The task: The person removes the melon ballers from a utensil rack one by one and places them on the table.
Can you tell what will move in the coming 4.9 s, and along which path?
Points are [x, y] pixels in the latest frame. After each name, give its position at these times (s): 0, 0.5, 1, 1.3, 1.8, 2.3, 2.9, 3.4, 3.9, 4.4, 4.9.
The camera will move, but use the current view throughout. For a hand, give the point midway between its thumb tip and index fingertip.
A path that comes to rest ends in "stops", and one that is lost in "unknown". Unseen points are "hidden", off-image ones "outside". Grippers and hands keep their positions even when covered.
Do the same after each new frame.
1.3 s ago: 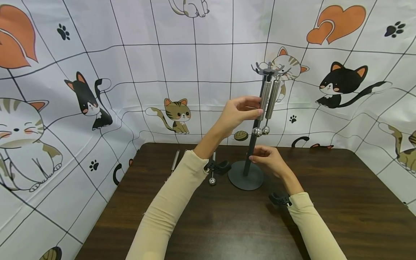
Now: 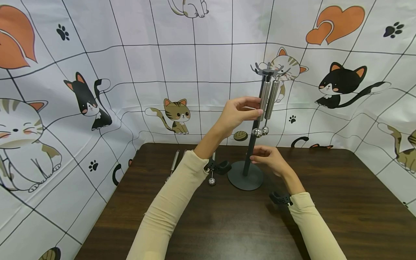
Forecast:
steel melon baller: [263, 105] [263, 106] [263, 104] [264, 103] [253, 109] [230, 122] [203, 139] [185, 147] [170, 153] [167, 161] [168, 164]
left hand: [259, 107] [258, 107] [259, 105] [259, 104] [248, 110] [227, 123] [200, 137] [183, 143] [169, 149] [166, 156] [167, 159]

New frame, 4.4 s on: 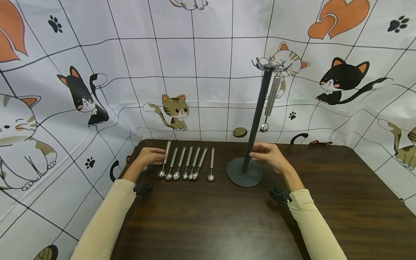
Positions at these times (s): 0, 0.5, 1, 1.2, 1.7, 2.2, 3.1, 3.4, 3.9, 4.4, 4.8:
left hand: [164, 153] [165, 156] [165, 156] [165, 157] [165, 157] [164, 155] [189, 134] [209, 124] [239, 108] [257, 101] [259, 104]

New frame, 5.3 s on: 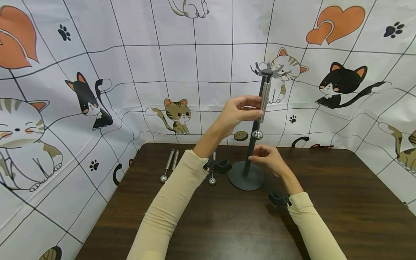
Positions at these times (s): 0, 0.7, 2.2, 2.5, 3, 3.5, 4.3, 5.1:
steel melon baller: [263, 108] [264, 108] [241, 132] [230, 142] [223, 156] [222, 159] [221, 162] [222, 164]
left hand: [259, 108] [260, 107] [237, 130] [227, 139] [221, 151] [220, 154] [219, 156] [222, 157]

